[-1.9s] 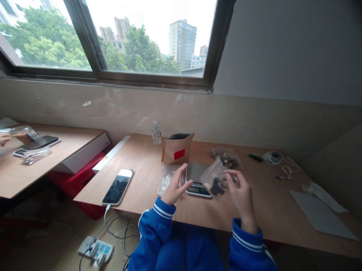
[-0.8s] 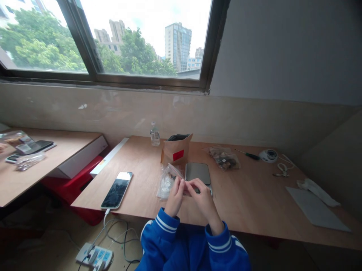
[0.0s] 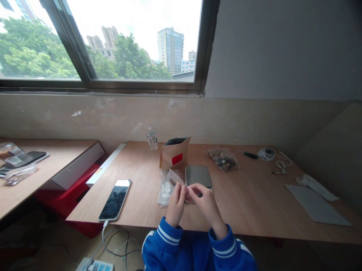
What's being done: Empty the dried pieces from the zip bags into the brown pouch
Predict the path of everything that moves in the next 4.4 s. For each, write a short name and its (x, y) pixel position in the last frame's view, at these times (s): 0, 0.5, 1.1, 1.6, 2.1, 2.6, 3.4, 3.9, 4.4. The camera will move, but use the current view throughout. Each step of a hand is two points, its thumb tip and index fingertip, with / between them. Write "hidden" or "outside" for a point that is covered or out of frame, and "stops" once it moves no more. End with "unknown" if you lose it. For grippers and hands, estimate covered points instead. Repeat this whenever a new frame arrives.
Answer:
clear zip bag with brown and pale dried pieces: (179, 185) (177, 184) (180, 183) (192, 183) (182, 187) (176, 183) (176, 184) (174, 184) hidden
brown dried pieces: hidden hidden hidden (191, 181) (179, 186) (176, 180) (175, 182) (176, 182) (178, 176)
pale dried slice: hidden hidden hidden (196, 190) (185, 198) (177, 193) (178, 193) hidden hidden
left hand: (185, 187)/(185, 194) (185, 186)/(185, 194) (185, 188)/(186, 194) (183, 193)/(184, 204) (170, 181)/(176, 178) (167, 175)/(171, 172) (168, 176)/(172, 177) unknown
right hand: (187, 187)/(186, 193) (186, 187)/(183, 191) (187, 188)/(188, 192) (208, 177)/(206, 177) (194, 181)/(194, 182) (186, 179)/(180, 176) (174, 182)/(173, 180) (173, 184)/(171, 182) (175, 174)/(174, 176)

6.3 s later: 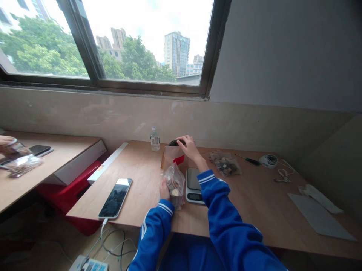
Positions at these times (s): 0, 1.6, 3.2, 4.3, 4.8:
pale dried slice: (175, 193) hidden hidden (188, 138) hidden
right hand: (178, 140)/(177, 140) (170, 194)/(167, 189) (179, 172)/(176, 174) (192, 138)/(189, 138) (185, 150)/(184, 145)

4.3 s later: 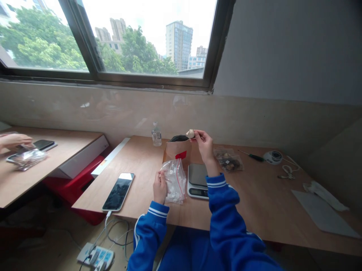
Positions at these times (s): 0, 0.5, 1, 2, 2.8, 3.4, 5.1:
clear zip bag with brown and pale dried pieces: (174, 179) (175, 182) (180, 188) (175, 184) (175, 184) (175, 184) hidden
clear zip bag with dark dried pieces: (228, 160) (228, 160) (228, 160) (228, 160) (224, 181) (186, 180) (174, 175)
bunch of dark dried pieces: hidden hidden hidden hidden (225, 187) hidden (174, 175)
left hand: (163, 172)/(166, 173) (167, 179)/(168, 178) (173, 173)/(175, 176) (171, 177)/(174, 171) (206, 190)/(205, 178) (191, 183)/(193, 185) (182, 188)/(168, 174)
right hand: (194, 134)/(191, 134) (187, 146)/(185, 141) (187, 175)/(186, 176) (215, 176)/(212, 170) (237, 180)/(236, 179) (194, 188)/(191, 189) (184, 170)/(183, 167)

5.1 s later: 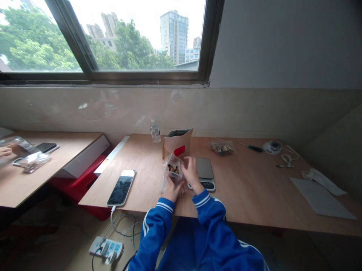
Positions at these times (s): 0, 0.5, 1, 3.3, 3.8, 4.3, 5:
clear zip bag with dark dried pieces: (174, 169) (173, 173) (173, 175) (173, 175) (175, 176) stops
bunch of dark dried pieces: (174, 169) (175, 170) (176, 174) (174, 169) (178, 172) (179, 171) (181, 170)
left hand: (181, 181)/(168, 169) (180, 180)/(175, 171) (180, 183)/(182, 179) (176, 182)/(171, 170) stops
right hand: (183, 164)/(181, 161) (176, 170)/(172, 168) (174, 179)/(169, 168) (177, 171)/(168, 165) (178, 181)/(173, 171) unknown

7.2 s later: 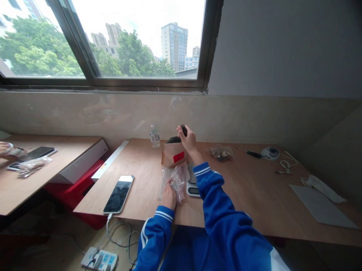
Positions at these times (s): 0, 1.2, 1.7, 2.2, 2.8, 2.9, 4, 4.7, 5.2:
clear zip bag with dark dried pieces: (176, 181) (176, 184) (177, 183) (176, 183) (190, 178) (196, 179) (172, 182) stops
clear zip bag with pale dried pieces: (221, 154) (221, 154) (221, 154) (221, 154) (221, 154) (221, 154) (221, 154) (222, 153) (233, 164)
left hand: (171, 187)/(170, 177) (172, 186)/(172, 177) (174, 187)/(168, 177) (172, 188)/(170, 177) (174, 190)/(180, 181) (174, 191)/(181, 182) (168, 176)/(161, 166) (178, 186)/(176, 177) (174, 182)/(176, 177)
right hand: (179, 127)/(177, 131) (171, 181)/(170, 181) (183, 175)/(181, 170) (181, 140)/(177, 138) (199, 167)/(199, 167) (202, 167)/(201, 167) (196, 177)/(192, 177) (216, 160)/(219, 154) (241, 168)/(240, 165)

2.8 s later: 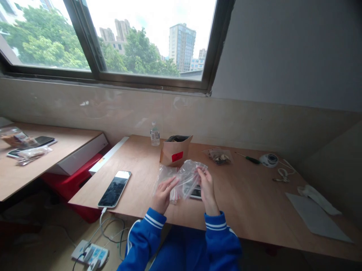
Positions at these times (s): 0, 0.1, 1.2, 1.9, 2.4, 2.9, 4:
clear zip bag with dark dried pieces: (188, 178) (193, 179) (169, 181) stops
clear zip bag with pale dried pieces: (219, 157) (219, 157) (219, 157) (221, 156) (232, 168) (192, 196) (190, 187)
left hand: (170, 189)/(178, 180) (171, 190)/(178, 181) (165, 174)/(159, 164) (175, 185)/(173, 176) (171, 181)/(173, 177) (188, 191)/(184, 197) (185, 191)/(183, 197)
right hand: (197, 168)/(197, 168) (200, 168)/(199, 168) (194, 178)/(189, 178) (215, 163)/(218, 157) (239, 171)/(238, 169) (203, 178)/(205, 176) (203, 181)/(202, 184)

